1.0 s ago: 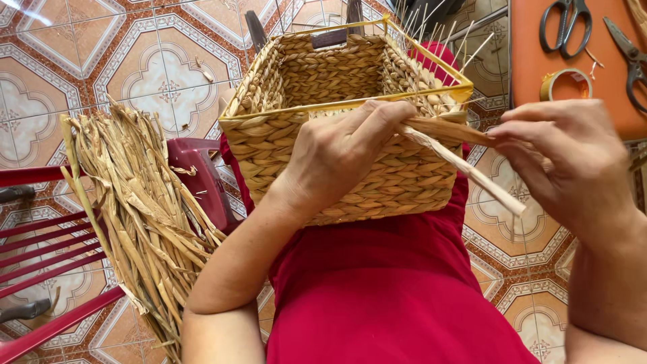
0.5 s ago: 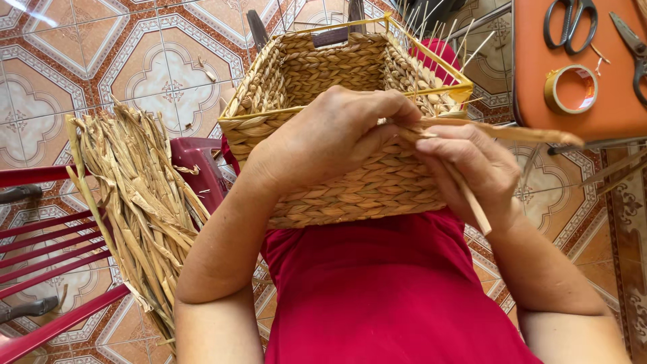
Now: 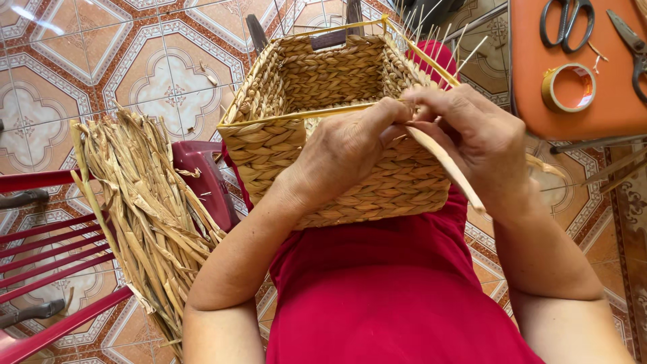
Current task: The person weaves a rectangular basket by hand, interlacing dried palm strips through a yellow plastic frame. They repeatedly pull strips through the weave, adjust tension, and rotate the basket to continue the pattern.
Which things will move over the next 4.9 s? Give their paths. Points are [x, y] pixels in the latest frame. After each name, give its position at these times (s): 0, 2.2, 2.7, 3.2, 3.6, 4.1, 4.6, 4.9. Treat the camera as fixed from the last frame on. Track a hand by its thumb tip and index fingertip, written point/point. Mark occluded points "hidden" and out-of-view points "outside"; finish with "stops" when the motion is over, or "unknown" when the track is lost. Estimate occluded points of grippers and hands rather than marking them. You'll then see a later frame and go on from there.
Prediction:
wide dried palm strip: hidden hidden hidden [142, 203] [119, 187] [182, 183] [401, 189] [483, 183]
narrow dried palm strip: [447, 166] hidden hidden hidden hidden hidden hidden [472, 140]
narrow dried palm strip: [531, 160] hidden hidden hidden hidden hidden hidden [475, 102]
left hand: [401, 128]/[396, 117] [149, 202]/[156, 200] [107, 204]/[81, 210] [160, 195]/[157, 195] [148, 188]/[144, 186] [171, 183]/[209, 163] [332, 227]/[344, 199] [365, 256]/[373, 242]

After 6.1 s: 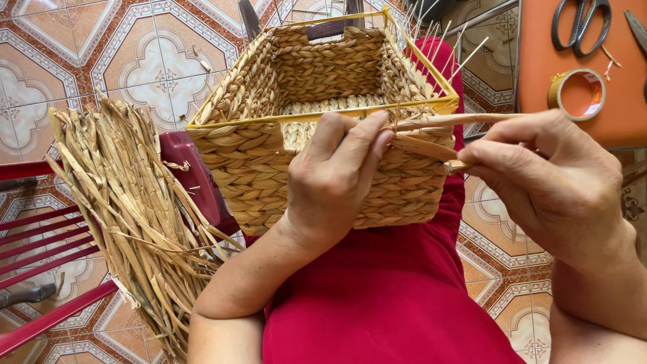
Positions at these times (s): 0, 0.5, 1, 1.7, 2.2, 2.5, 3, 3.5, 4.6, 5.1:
wide dried palm strip: [460, 166] [438, 169] [402, 141] [469, 135] [470, 140] [465, 144] [441, 170] [452, 175] [477, 134] [430, 66]
narrow dried palm strip: [427, 149] [420, 150] [419, 153] [419, 156] [557, 196] [507, 107] [523, 71] [465, 128] [483, 166] [456, 181]
narrow dried palm strip: [460, 119] [445, 137] [460, 129] [480, 118] [485, 124] hidden hidden hidden hidden hidden
left hand: [387, 131]/[381, 110] [388, 145]/[390, 139] [390, 162]/[388, 161] [397, 130]/[389, 120] [403, 119]/[396, 105] [430, 136]/[419, 128] [408, 135]/[408, 128] [429, 126]/[438, 121] [449, 153]/[431, 139] [440, 172]/[417, 169]
right hand: [460, 164]/[470, 143] [446, 169]/[453, 153] [410, 145]/[412, 119] [428, 186]/[441, 174] [424, 203]/[417, 181] [476, 125]/[473, 120] [433, 130]/[427, 123] [480, 134]/[488, 120] [489, 137]/[502, 115] [447, 126]/[447, 117]

